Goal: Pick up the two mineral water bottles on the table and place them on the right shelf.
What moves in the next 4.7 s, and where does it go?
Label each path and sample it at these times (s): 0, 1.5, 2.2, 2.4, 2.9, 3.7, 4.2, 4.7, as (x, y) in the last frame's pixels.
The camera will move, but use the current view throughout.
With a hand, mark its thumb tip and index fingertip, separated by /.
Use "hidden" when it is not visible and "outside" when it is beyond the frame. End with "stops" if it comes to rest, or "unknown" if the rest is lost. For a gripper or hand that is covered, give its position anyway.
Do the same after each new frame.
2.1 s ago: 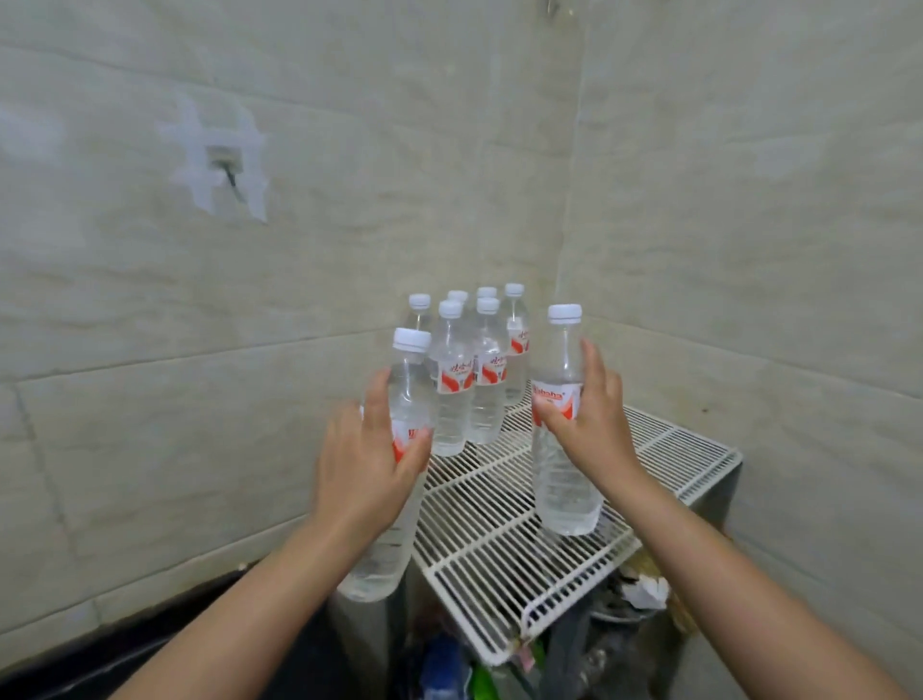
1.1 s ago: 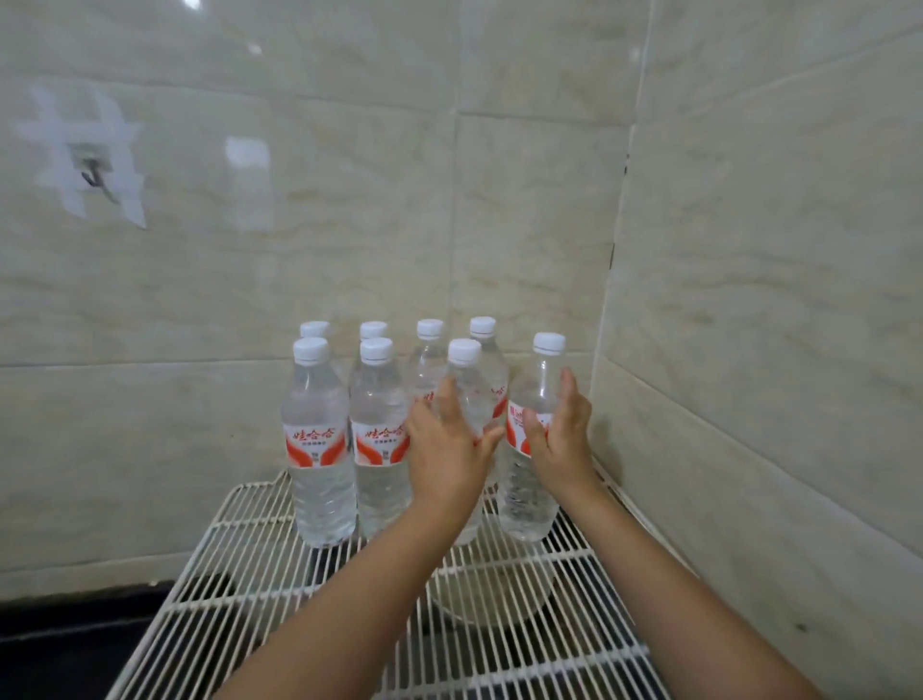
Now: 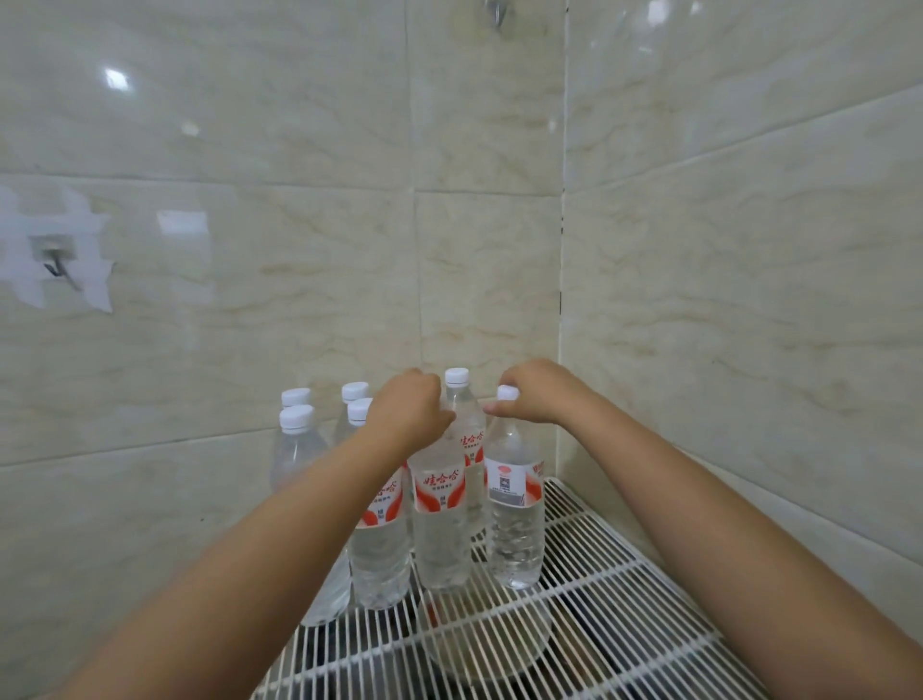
clear water bottle with white cap: (513, 491) (489, 476) hidden hidden hidden hidden hidden hidden
left hand: (451, 405)/(429, 399) (444, 408)/(435, 385) outside unknown
right hand: (482, 405)/(511, 415) (465, 415)/(474, 368) outside unknown

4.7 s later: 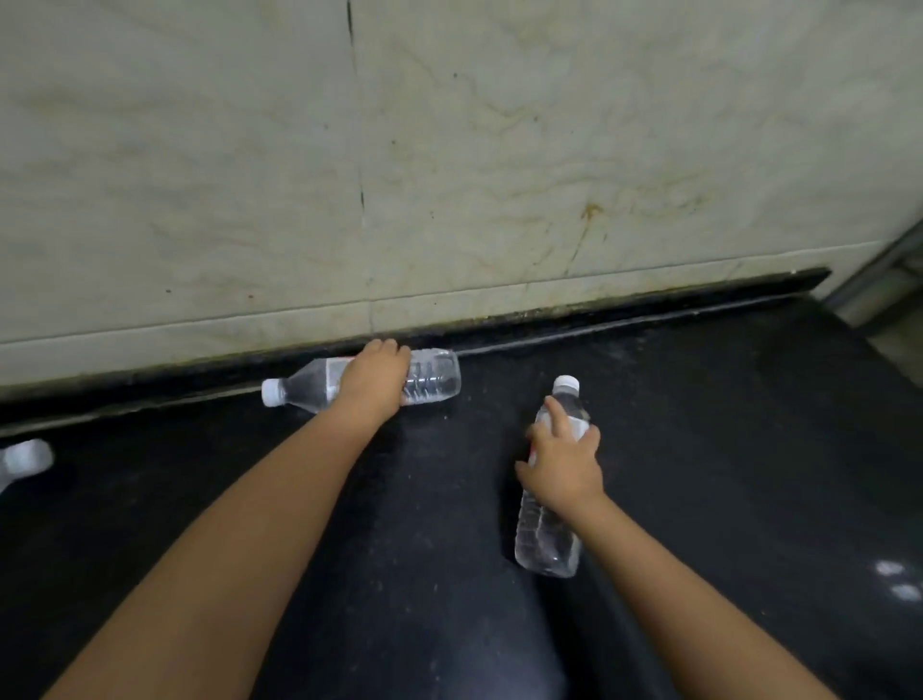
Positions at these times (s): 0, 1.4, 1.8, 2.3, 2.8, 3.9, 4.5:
clear water bottle with white cap: (363, 380) (350, 561) (631, 520) outside outside outside outside
clear water bottle with white cap: (555, 476) (545, 525) (864, 565) outside outside outside outside
left hand: (402, 390)/(403, 346) (405, 537)/(376, 458) (732, 526)/(708, 427) outside outside outside outside
right hand: (517, 455)/(523, 425) (508, 518)/(507, 445) (844, 583)/(846, 480) outside outside outside outside

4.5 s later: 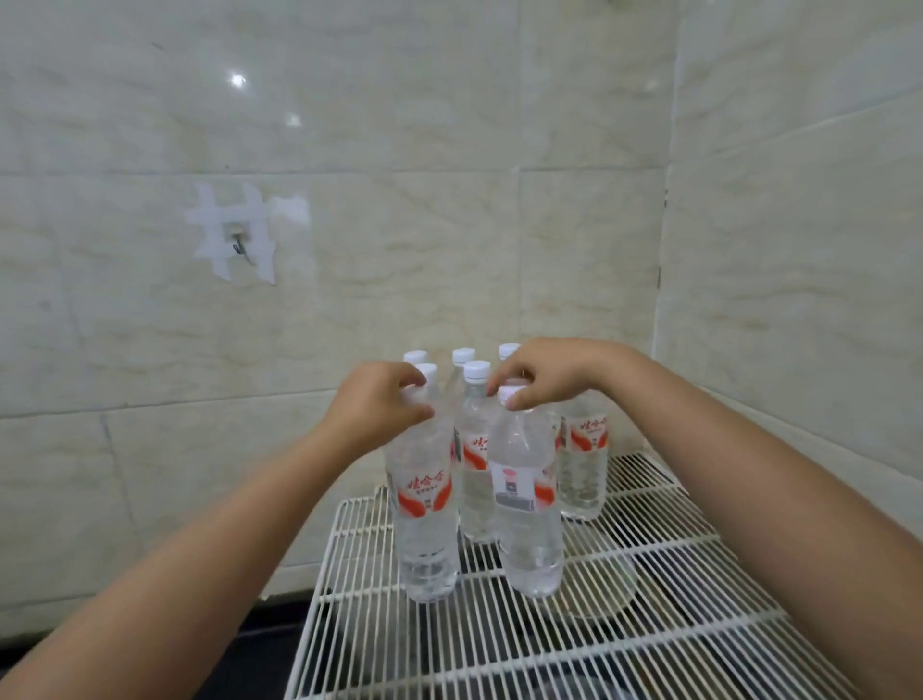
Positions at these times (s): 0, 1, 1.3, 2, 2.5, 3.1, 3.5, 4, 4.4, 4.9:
clear water bottle with white cap: (525, 491) (486, 485) (491, 483) stops
left hand: (429, 403)/(420, 371) (445, 397)/(424, 378) (449, 396)/(424, 381) (338, 409)/(344, 380) outside unknown
right hand: (504, 401)/(489, 400) (468, 408)/(462, 383) (468, 406)/(464, 382) (403, 388)/(407, 368) outside unknown

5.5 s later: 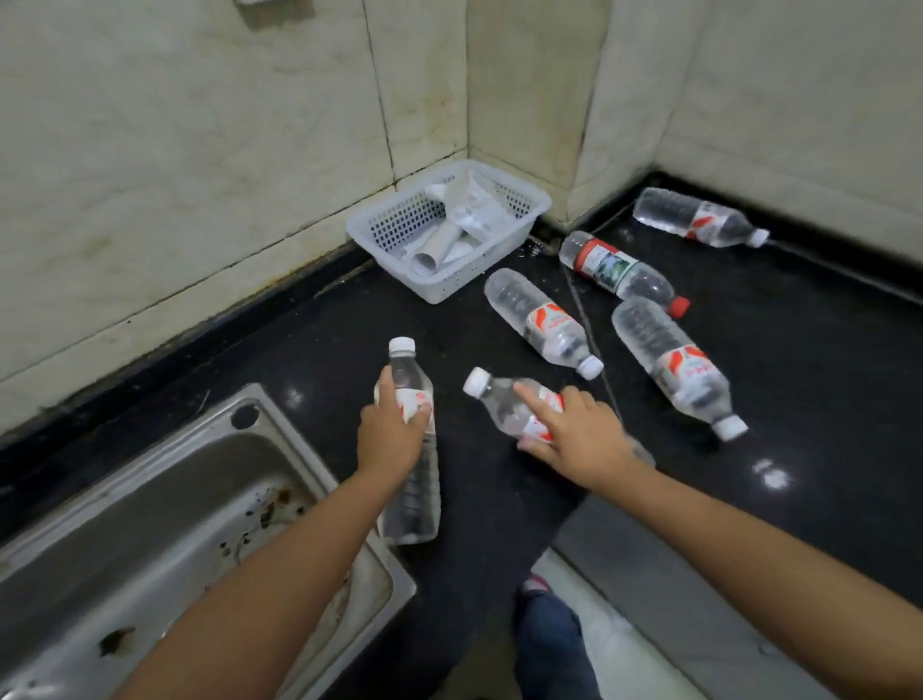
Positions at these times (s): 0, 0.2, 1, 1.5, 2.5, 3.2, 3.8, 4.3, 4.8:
clear water bottle with white cap: (408, 440) (502, 428) hidden hidden hidden hidden hidden hidden hidden
clear water bottle with white cap: (555, 423) (666, 462) hidden hidden hidden hidden hidden hidden hidden
left hand: (425, 401)/(386, 361) (540, 396)/(511, 331) unknown
right hand: (514, 439)/(516, 386) (632, 434)/(667, 365) unknown

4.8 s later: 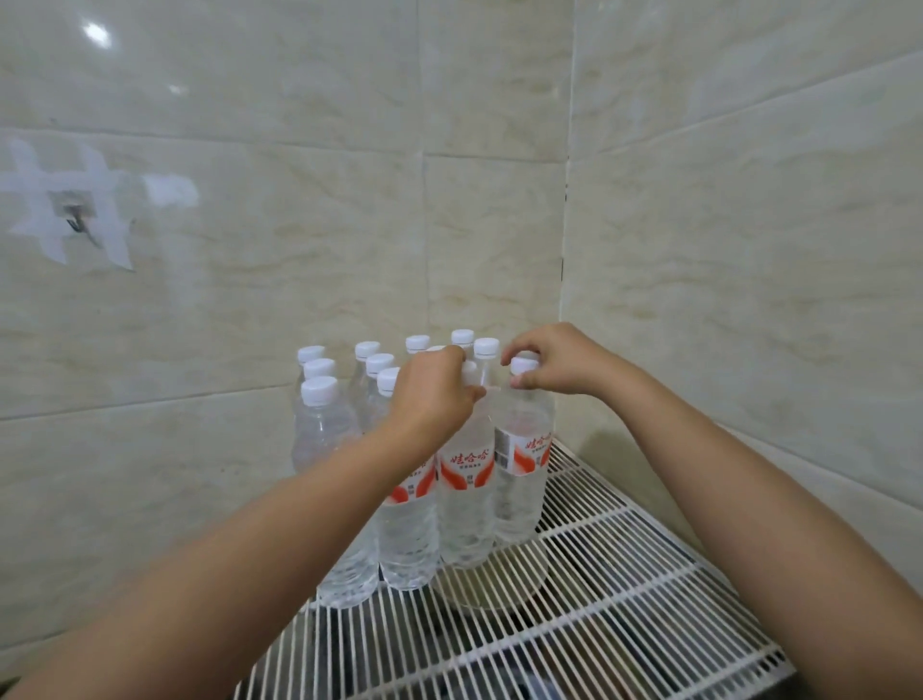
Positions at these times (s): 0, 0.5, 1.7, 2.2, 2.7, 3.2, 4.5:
left hand: (480, 381)/(457, 359) (474, 376)/(452, 361) outside unknown
right hand: (510, 380)/(499, 362) (492, 373)/(480, 349) outside unknown

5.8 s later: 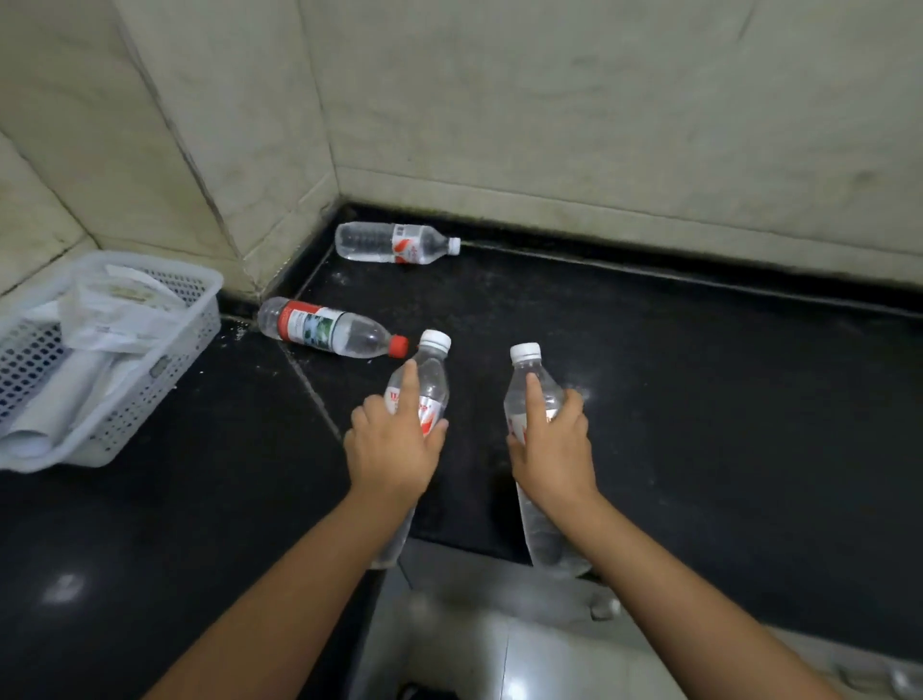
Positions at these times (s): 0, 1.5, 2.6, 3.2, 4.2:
clear water bottle with white cap: (407, 447) outside outside outside outside
clear water bottle with white cap: (542, 459) hidden outside outside outside
left hand: (442, 410)/(400, 348) outside outside outside outside

